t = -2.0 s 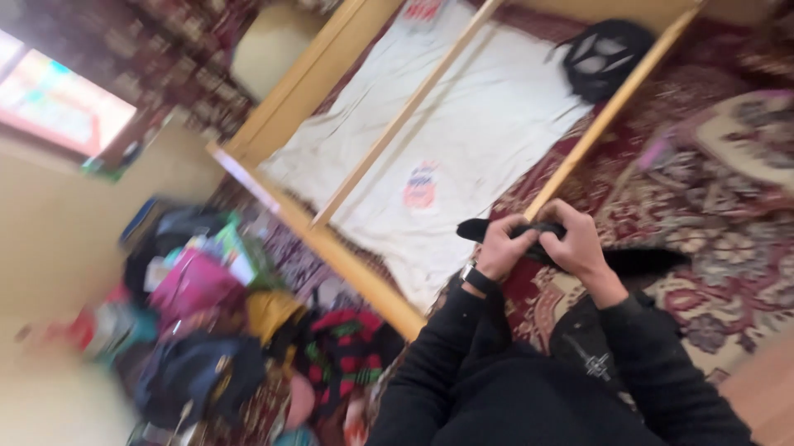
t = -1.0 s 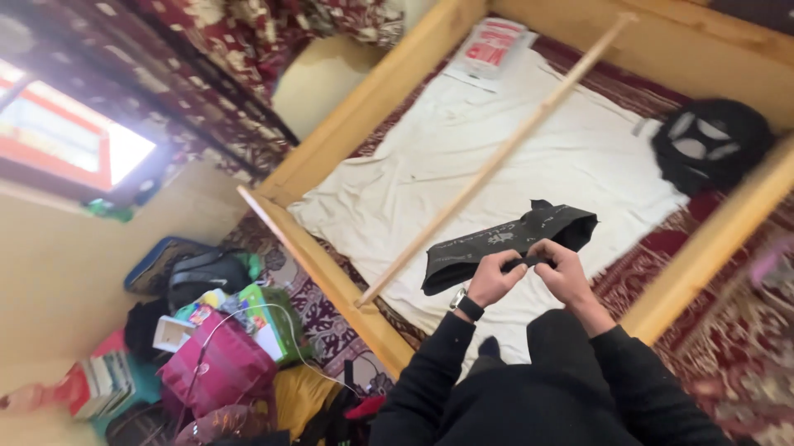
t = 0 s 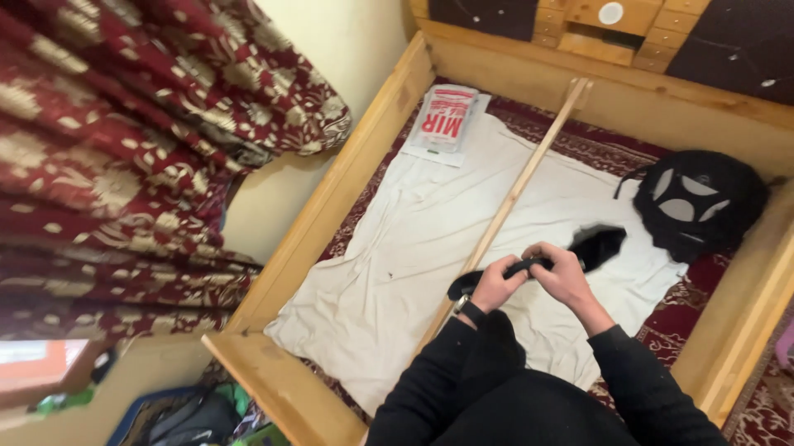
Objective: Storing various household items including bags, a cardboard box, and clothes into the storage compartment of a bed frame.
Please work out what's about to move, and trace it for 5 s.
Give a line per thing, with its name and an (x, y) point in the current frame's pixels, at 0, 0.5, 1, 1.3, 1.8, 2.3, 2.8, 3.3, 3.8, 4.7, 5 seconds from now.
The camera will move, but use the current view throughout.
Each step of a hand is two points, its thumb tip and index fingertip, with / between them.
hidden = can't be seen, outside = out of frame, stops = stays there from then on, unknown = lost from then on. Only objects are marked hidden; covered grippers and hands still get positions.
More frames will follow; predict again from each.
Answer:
black tote bag with lettering: (543, 263) (526, 168) (513, 154) (525, 158) (506, 141) (493, 137) (493, 137) hidden hidden hidden hidden
left hand: (527, 273)/(526, 269) (518, 124)/(516, 123) (509, 99)/(508, 98) (521, 116)/(519, 118) (478, 85)/(475, 82) (472, 113)/(467, 108) (482, 239)/(469, 239) outside outside outside outside
right hand: (534, 268)/(523, 257) (522, 111)/(514, 105) (509, 96)/(503, 93) (520, 111)/(517, 112) (485, 79)/(480, 82) (473, 108)/(466, 112) (464, 228)/(463, 233) outside outside outside outside

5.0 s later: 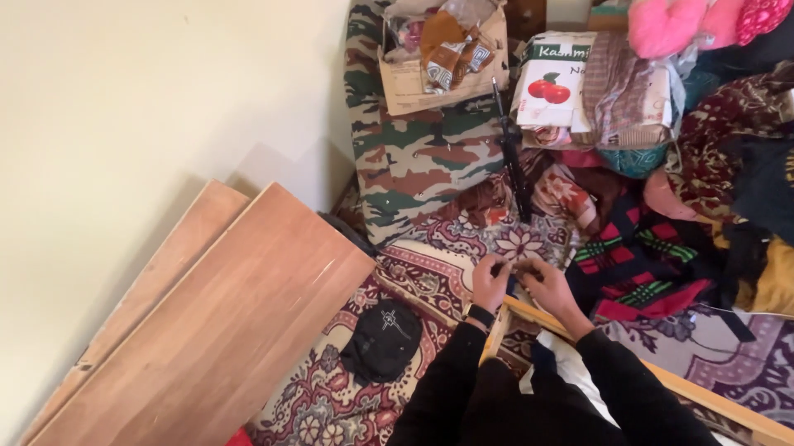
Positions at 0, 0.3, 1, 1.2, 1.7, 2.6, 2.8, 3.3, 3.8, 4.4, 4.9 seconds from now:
orange-brown patterned cloth: (452, 53) (452, 53) (452, 53) (452, 53) (452, 53) (460, 48) (463, 67) (456, 70) (493, 156) (450, 358) outside
left hand: (510, 265)/(507, 262) (515, 228)/(516, 226) (440, 184)/(440, 183) (405, 168)/(408, 166) (370, 146)/(373, 142) (405, 69)/(408, 66) (407, 77)/(410, 73) (418, 48)/(416, 51) (464, 114)/(477, 104) (421, 327)/(441, 334) outside
right hand: (526, 274)/(516, 264) (556, 244)/(545, 231) (459, 174)/(454, 166) (408, 149)/(402, 141) (384, 137)/(380, 133) (436, 44)/(446, 25) (444, 56)/(449, 48) (447, 5)/(443, 14) (460, 101)/(481, 109) (398, 335)/(401, 342) outside

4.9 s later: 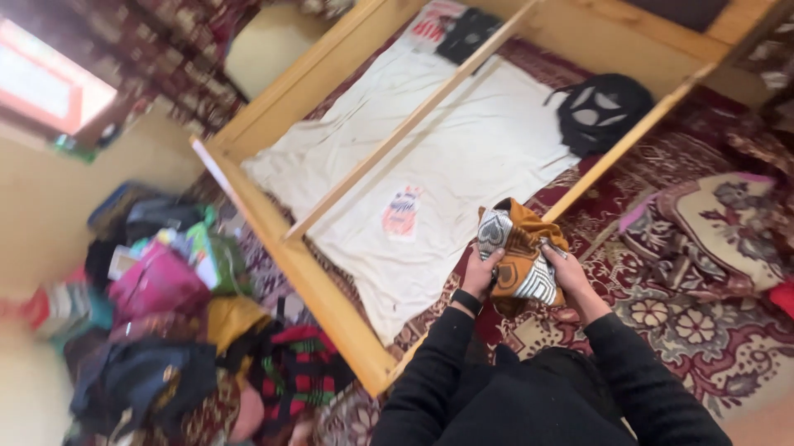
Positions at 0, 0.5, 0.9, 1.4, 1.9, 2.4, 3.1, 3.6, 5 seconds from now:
orange-brown patterned cloth: (521, 254) (579, 211) (540, 139) (527, 110) (559, 76) (545, 54) (545, 54) hidden hidden
left hand: (507, 251)/(497, 242) (559, 162)/(564, 156) (512, 70)/(514, 73) (489, 35)/(493, 36) outside outside (547, 33)/(543, 44) (448, 135)/(441, 141) (328, 329)/(305, 368)
right hand: (532, 246)/(532, 254) (609, 178)/(602, 185) (547, 73)/(543, 73) (513, 19)/(517, 25) outside outside (536, 52)/(538, 58) (416, 151)/(421, 156) (312, 336)/(291, 364)

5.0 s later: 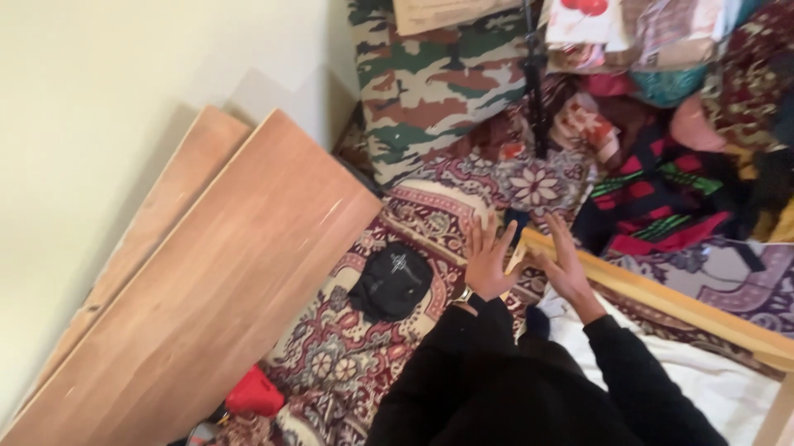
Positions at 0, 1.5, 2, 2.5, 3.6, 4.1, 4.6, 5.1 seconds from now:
open cardboard box of clothes: (453, 12) (453, 12) (453, 12) (453, 12) outside outside outside (477, 5)
left hand: (522, 267)/(516, 222) (398, 99)/(397, 77) (427, 20)/(427, 7) outside outside/(427, 4) outside outside outside
right hand: (537, 254)/(544, 216) (422, 88)/(426, 78) (459, 8)/(461, 8) outside outside outside outside outside

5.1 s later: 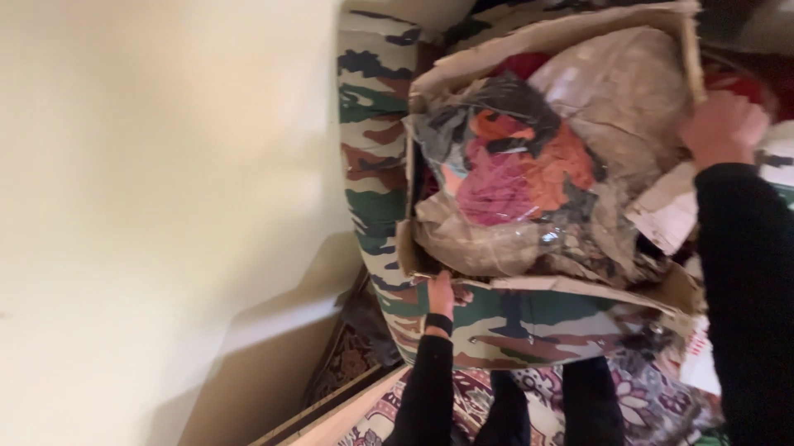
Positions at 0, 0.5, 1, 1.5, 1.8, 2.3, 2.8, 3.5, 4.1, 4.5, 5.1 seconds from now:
open cardboard box of clothes: (548, 167) (568, 188) (524, 315) (516, 337) (519, 326) (506, 350) outside outside outside outside outside
left hand: (449, 272)/(461, 285) (451, 303)/(452, 310) (384, 355)/(389, 367) (414, 404)/(405, 403) (448, 405)/(451, 420) (433, 425)/(435, 425) outside outside outside outside outside
right hand: (692, 113)/(713, 115) (694, 171)/(720, 169) (632, 376)/(648, 378) (604, 362)/(629, 365) (576, 276)/(618, 269) (540, 318)/(579, 313) outside outside outside outside outside

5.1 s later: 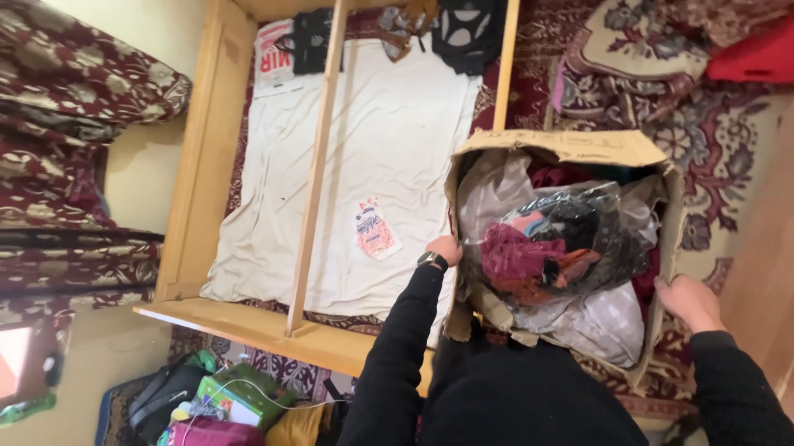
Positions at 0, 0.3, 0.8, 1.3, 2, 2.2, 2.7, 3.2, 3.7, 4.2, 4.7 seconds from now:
open cardboard box of clothes: (558, 248) (552, 230) (561, 203) (486, 139) (388, 83) (401, 87) (445, 90) (452, 82) (441, 93) stops
left hand: (461, 246)/(453, 245) (455, 225)/(445, 226) (460, 187)/(452, 187) (398, 126)/(397, 132) (327, 88)/(324, 97) (345, 93)/(341, 102) (397, 96)/(391, 102) (394, 112)/(390, 118) (393, 101)/(392, 107) (384, 107)/(382, 113) (452, 262)/(457, 266)
right hand: (658, 277)/(672, 299) (643, 257)/(658, 274) (629, 241)/(642, 265) (548, 158)/(565, 182) (446, 86)/(464, 98) (454, 81)/(466, 96) (489, 86)/(496, 94) (443, 95)/(445, 105) (415, 94)/(419, 103) (411, 132)/(417, 134) (449, 326)/(456, 327)

